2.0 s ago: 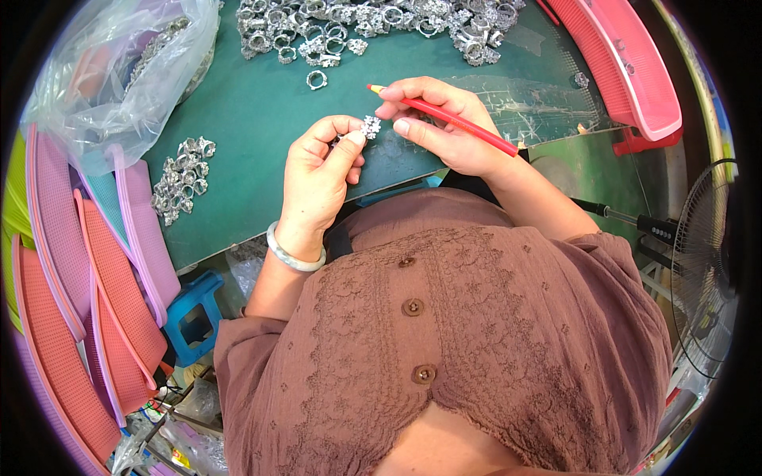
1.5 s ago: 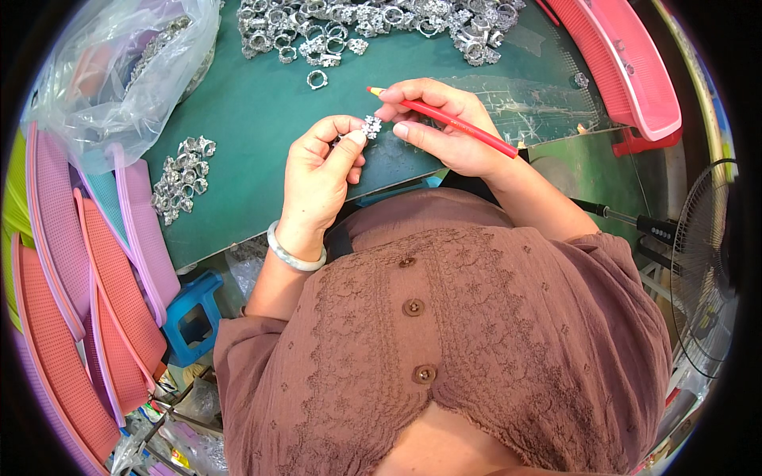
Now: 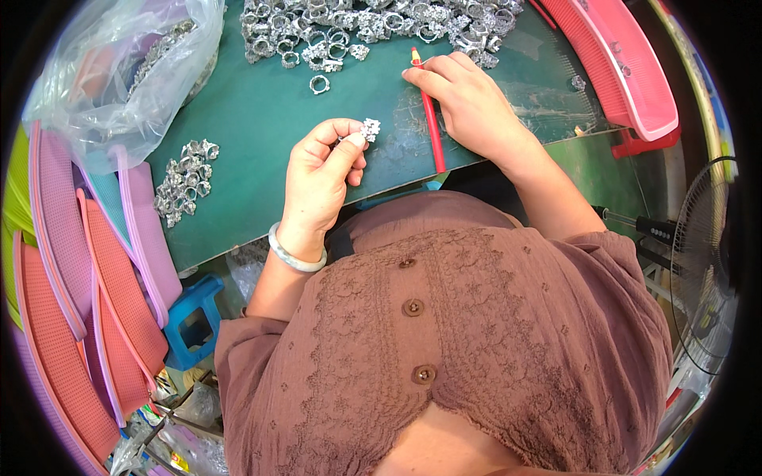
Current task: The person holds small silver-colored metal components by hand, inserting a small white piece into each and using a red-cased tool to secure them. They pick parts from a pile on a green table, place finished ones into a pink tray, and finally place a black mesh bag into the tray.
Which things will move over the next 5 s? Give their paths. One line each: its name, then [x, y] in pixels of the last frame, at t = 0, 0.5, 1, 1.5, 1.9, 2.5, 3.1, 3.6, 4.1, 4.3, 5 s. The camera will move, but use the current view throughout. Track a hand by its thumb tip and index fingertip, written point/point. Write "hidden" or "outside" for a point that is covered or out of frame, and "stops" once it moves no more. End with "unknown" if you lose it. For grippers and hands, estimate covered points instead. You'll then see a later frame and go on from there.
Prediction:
silver ring: [370, 130] [377, 128] [435, 91] hidden hidden hidden hidden hidden hidden hidden hidden
silver ring: hidden hidden hidden [471, 60] [476, 60] [439, 114] [419, 110] [377, 121] stops
left hand: [359, 136]/[365, 132] [364, 138]/[368, 129] [350, 127]/[355, 115] [124, 69]/[118, 60] [210, 63]/[203, 42] [390, 142]/[388, 115] [411, 139]/[402, 95] [388, 138]/[380, 108] [385, 140]/[378, 108] stops
right hand: [436, 93]/[412, 74] [398, 136]/[388, 105] [447, 99]/[444, 74] [539, 38]/[544, 18] [470, 65]/[476, 53] [458, 107]/[447, 90] [430, 116]/[433, 117] [395, 130]/[385, 128] [393, 135]/[380, 130] stops

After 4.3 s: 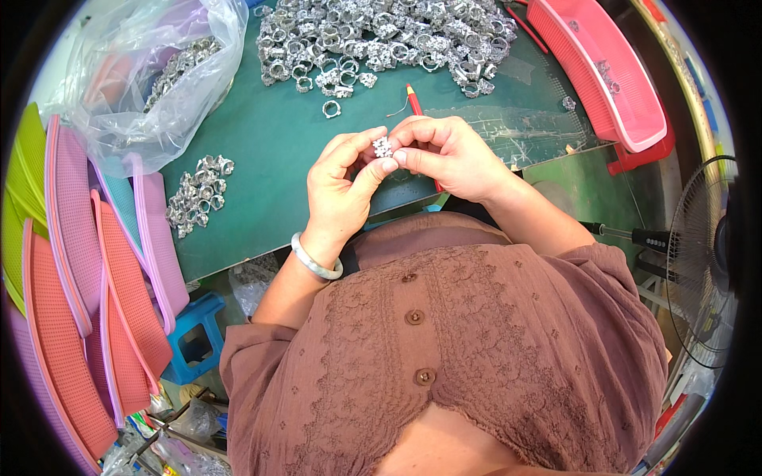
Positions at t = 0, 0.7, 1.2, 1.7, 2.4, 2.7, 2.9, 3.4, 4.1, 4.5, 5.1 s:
left hand: [393, 163]/[385, 131] [391, 165]/[383, 133] [388, 167]/[382, 133] [390, 166]/[381, 131] [389, 166]/[381, 133] [389, 166]/[381, 134] [390, 166]/[381, 131] [372, 162]/[374, 152] [371, 162]/[374, 154] [371, 163]/[375, 155] [382, 165]/[376, 140]

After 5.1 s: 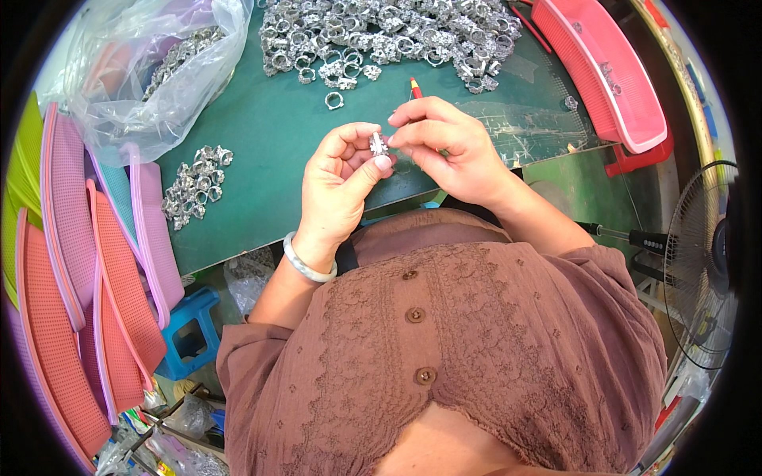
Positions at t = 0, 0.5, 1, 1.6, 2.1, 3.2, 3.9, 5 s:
red wax pencil: [429, 134] [435, 137] [491, 102] [541, 91] stops
silver ring: [379, 145] [359, 149] hidden hidden hidden hidden hidden hidden
silver ring: [333, 100] [333, 100] [333, 100] [333, 100] [370, 113] [381, 132] stops
left hand: [386, 157]/[379, 132] [361, 153]/[359, 129] [177, 71]/[184, 47] [293, 75]/[276, 61] [369, 128]/[364, 103] [384, 147]/[380, 118] stops
right hand: [408, 148]/[401, 140] [448, 148]/[436, 139] [504, 118]/[486, 96] [547, 87]/[536, 73] [420, 127]/[408, 107] [395, 142]/[385, 126] [397, 143]/[390, 126] [400, 146]/[388, 122]

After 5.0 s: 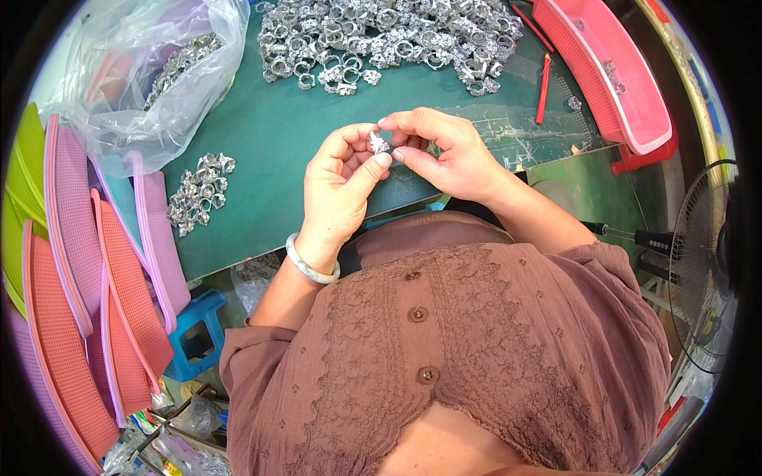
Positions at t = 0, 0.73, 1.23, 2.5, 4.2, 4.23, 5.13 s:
silver ring: [379, 144] [346, 159] [339, 157] [339, 165] hidden hidden [355, 173]
silver ring: [371, 77] [373, 75] [371, 113] [371, 137] [375, 146] [376, 146] [340, 155]
left hand: [386, 155]/[378, 130] [362, 157]/[367, 142] [367, 143]/[362, 128] [369, 148]/[371, 142] [367, 144]/[374, 149] [369, 144]/[375, 149] [350, 154]/[342, 124]
right hand: [400, 153]/[388, 129] [383, 81]/[374, 66] [371, 110]/[377, 114] [384, 147]/[366, 127] [388, 154]/[370, 130] [388, 155]/[369, 129] [385, 119]/[372, 94]

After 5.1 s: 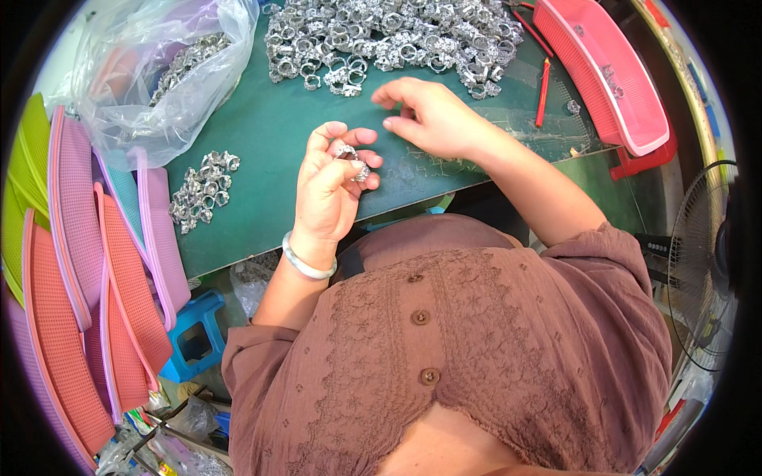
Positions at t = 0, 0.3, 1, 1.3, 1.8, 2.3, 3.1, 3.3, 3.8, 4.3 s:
silver ring: [350, 89] [350, 88] [371, 131] [377, 133] [377, 136] stops
left hand: [355, 153]/[347, 123] [344, 141]/[360, 134] [377, 145]/[367, 122] [379, 148]/[370, 122] [382, 150]/[372, 126] [381, 153]/[371, 125] [383, 154]/[373, 127] [381, 156]/[371, 126] [374, 153]/[371, 143] [373, 152]/[370, 146]
right hand: [389, 121]/[377, 96] [352, 89]/[353, 77] [385, 146]/[378, 137] [390, 145]/[380, 136] [389, 144]/[379, 139] [390, 144]/[383, 141] stops

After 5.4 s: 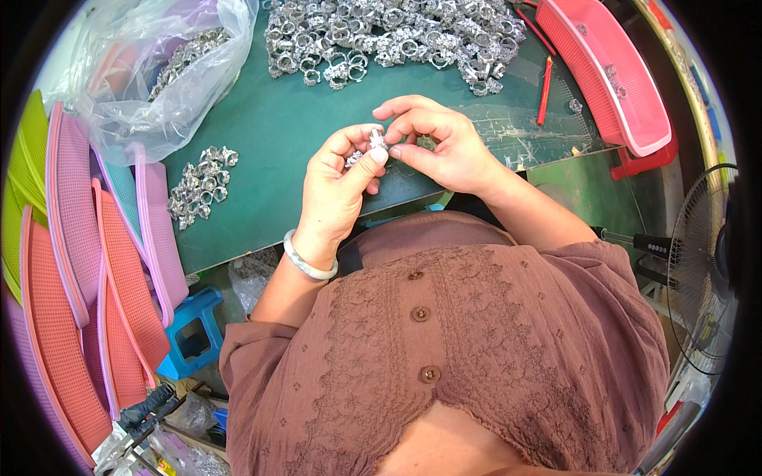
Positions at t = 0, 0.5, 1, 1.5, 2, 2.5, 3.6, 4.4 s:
silver ring: [354, 159] [356, 161] [343, 160] hidden hidden hidden hidden [339, 166]
silver ring: [377, 142] [352, 141] hidden hidden hidden hidden hidden hidden
silver ring: [356, 74] [356, 74] [358, 76] [365, 115] [371, 132] [372, 135] [373, 141] [327, 145]
left hand: [382, 149]/[380, 132] [349, 148]/[356, 125] [334, 140]/[351, 128] [354, 134]/[359, 126] [365, 142]/[366, 137] [365, 146]/[367, 139] [368, 142]/[377, 148] [324, 135]/[347, 120]
right hand: [397, 149]/[393, 142] [379, 98]/[367, 82] [361, 82]/[359, 65] [378, 121]/[372, 109] [386, 143]/[376, 120] [383, 147]/[372, 127] [391, 150]/[370, 119] [389, 121]/[371, 93]

